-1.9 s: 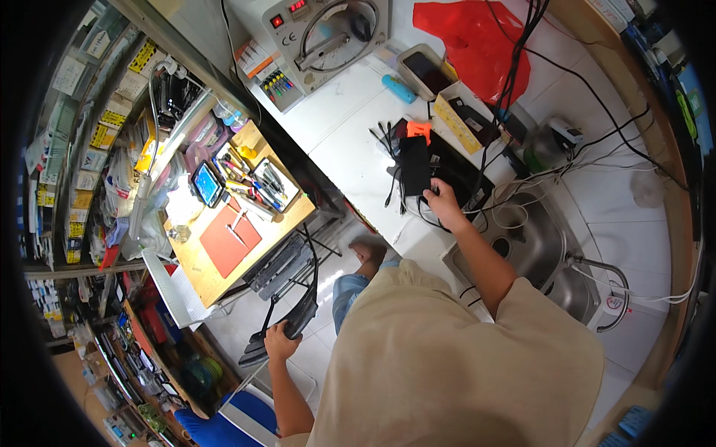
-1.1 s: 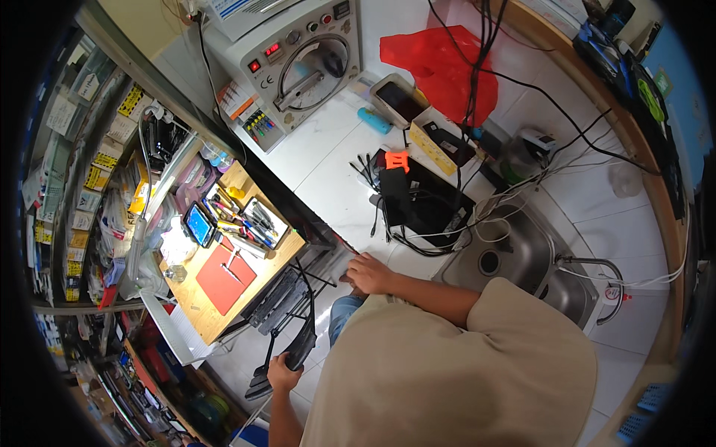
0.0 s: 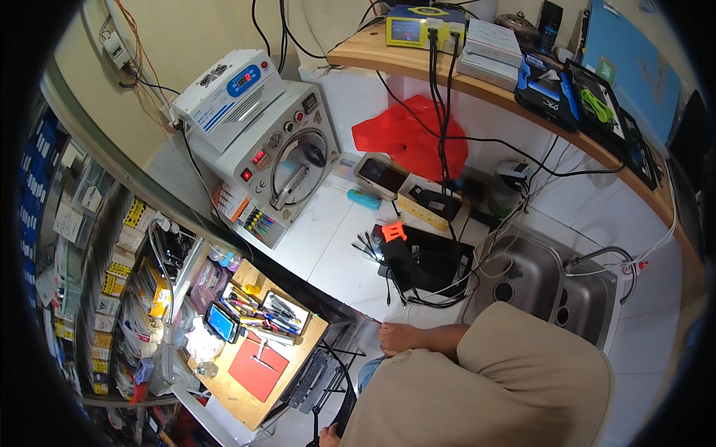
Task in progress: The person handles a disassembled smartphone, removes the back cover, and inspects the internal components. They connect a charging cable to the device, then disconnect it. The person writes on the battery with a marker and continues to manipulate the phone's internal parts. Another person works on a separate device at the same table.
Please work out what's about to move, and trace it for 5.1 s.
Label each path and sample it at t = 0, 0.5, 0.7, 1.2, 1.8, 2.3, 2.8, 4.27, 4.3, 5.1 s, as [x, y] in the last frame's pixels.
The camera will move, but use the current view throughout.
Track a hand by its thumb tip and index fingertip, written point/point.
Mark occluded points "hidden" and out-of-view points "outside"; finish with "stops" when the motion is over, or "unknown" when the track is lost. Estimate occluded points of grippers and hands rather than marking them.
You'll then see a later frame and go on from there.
left hand: [348, 428]/[328, 417] [349, 430]/[328, 421] [351, 431]/[330, 422] [351, 432]/[328, 424] [348, 437]/[332, 429] stops
right hand: [383, 350]/[390, 344] [386, 349]/[390, 344] [387, 348]/[391, 344] [386, 349]/[391, 344] [388, 349]/[391, 343] [389, 350]/[390, 343] [387, 347]/[389, 343] [388, 349]/[390, 344] [387, 349]/[390, 344] [414, 268]/[417, 262]

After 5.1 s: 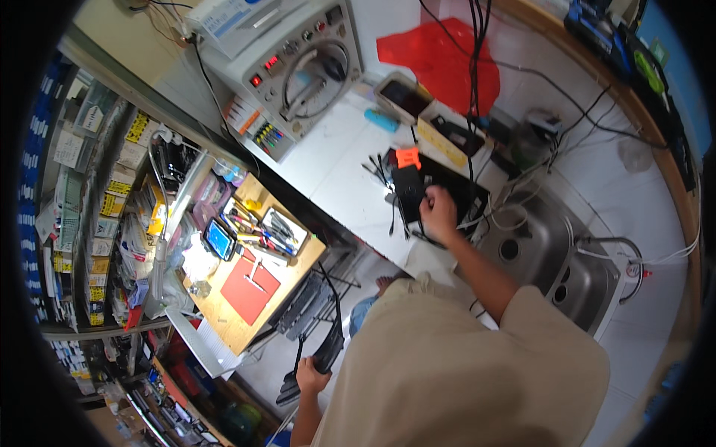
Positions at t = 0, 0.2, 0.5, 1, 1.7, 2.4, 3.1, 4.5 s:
black smartphone with open back: [411, 192] [408, 192] [406, 197] [405, 200] [365, 187] [319, 186] [312, 192] [237, 284]
black charging cable: [425, 235] [425, 235] [425, 235] [425, 235] [425, 235] [399, 272] [393, 280] hidden
left hand: [330, 372]/[315, 362] [330, 371]/[316, 358] [341, 301]/[334, 289] [359, 293]/[358, 285] [386, 228]/[373, 209] [363, 226]/[344, 208] [357, 233]/[338, 216] [271, 320]/[254, 301]
right hand: [424, 201]/[428, 195] [421, 199]/[429, 192] [416, 202]/[423, 191] [409, 211]/[413, 202] [390, 215]/[383, 190] [376, 245]/[374, 232] [376, 248]/[372, 237] [316, 257]/[300, 239]

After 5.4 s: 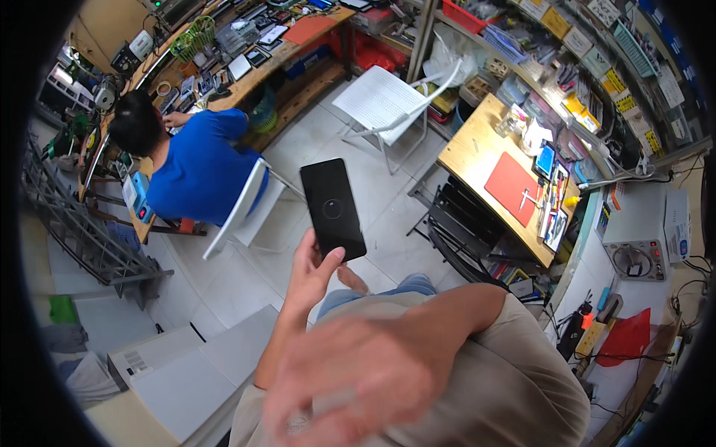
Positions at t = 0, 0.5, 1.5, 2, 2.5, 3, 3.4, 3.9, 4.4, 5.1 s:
black smartphone with open back: [332, 210] [270, 158] [315, 47] [319, 47] [301, 24] stops
marker pen: hidden hidden hidden hidden [318, 20] [320, 15] [318, 33] stops
left hand: [343, 253]/[338, 230] [275, 180]/[271, 166] [213, 44]/[207, 41] [228, 50]/[223, 50] [313, 30]/[313, 33] [304, 42]/[298, 43] stops
right hand: [347, 417]/[315, 420] [167, 218]/[138, 208] [311, 44]/[311, 44] [316, 45]/[316, 45] [307, 26]/[310, 28] [313, 18]/[313, 20] [310, 37]/[312, 34] stops

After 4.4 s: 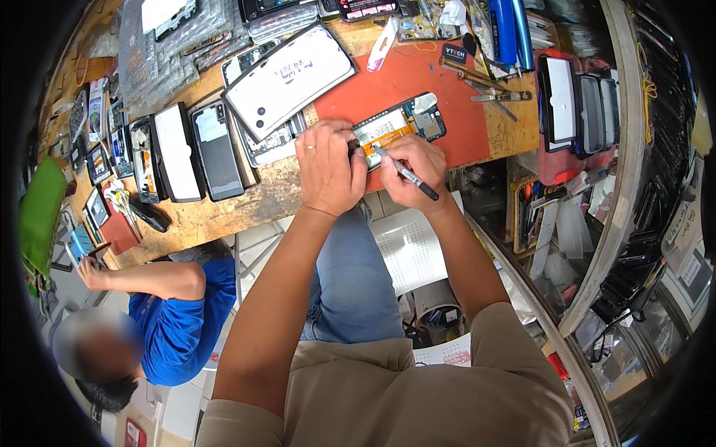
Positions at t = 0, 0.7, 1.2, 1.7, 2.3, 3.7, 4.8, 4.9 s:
marker pen: [405, 173] [406, 172] [412, 174] [404, 173] [413, 175] [414, 171] [426, 167] [430, 169]
right hand: [386, 155]/[395, 153] [386, 155]/[397, 155] [390, 152]/[400, 152] [384, 155]/[392, 153] [392, 155]/[401, 154] [395, 148]/[406, 148] [404, 144]/[415, 147] [405, 147]/[416, 148]

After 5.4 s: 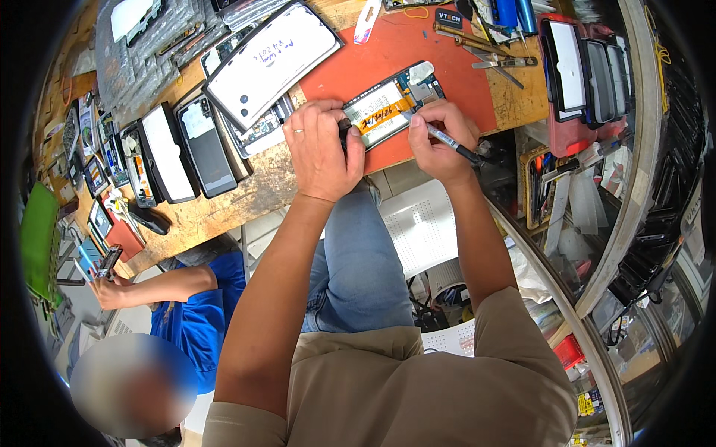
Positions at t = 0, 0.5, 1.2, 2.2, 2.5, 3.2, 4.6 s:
marker pen: [441, 137] [440, 136] [449, 134] [466, 225] [375, 277] [318, 163] [140, 284]
black marker cap: [343, 126] [343, 126] [343, 126] [329, 254] [326, 290] [279, 223] [146, 298]
left hand: [351, 132]/[342, 116] [351, 131]/[343, 117] [350, 132]/[342, 116] [338, 192]/[334, 180] [339, 301]/[334, 283] [283, 235]/[267, 214] [158, 296]/[144, 284]
right hand: [414, 118]/[425, 118] [414, 116]/[424, 117] [418, 112]/[430, 114] [432, 217]/[437, 217] [349, 282]/[357, 278] [275, 189]/[294, 189] [129, 302]/[135, 289]

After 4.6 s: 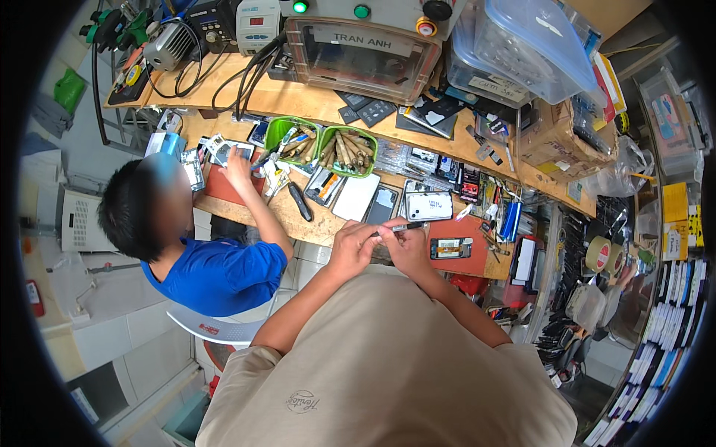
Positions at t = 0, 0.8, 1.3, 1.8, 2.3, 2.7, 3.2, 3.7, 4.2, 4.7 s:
black smartphone with open back: [451, 248] [451, 248] [449, 247] [453, 242] [353, 224] [369, 221] [375, 226] [382, 242] stops
left hand: [376, 238]/[379, 229] [344, 259]/[343, 256] [358, 241]/[353, 240] [366, 257]/[367, 251] [344, 253]/[344, 243] [360, 249]/[362, 240] [358, 214]/[384, 215] [366, 231]/[389, 230] [364, 233]/[387, 231] [358, 229]/[379, 226]
right hand: [380, 227]/[380, 226] [449, 257]/[449, 265] [442, 238]/[456, 264] [454, 238]/[461, 243] [360, 221]/[360, 212] [377, 214]/[374, 207] [387, 222]/[390, 215] [387, 228]/[385, 226] [387, 231]/[387, 228] [400, 250]/[398, 247]

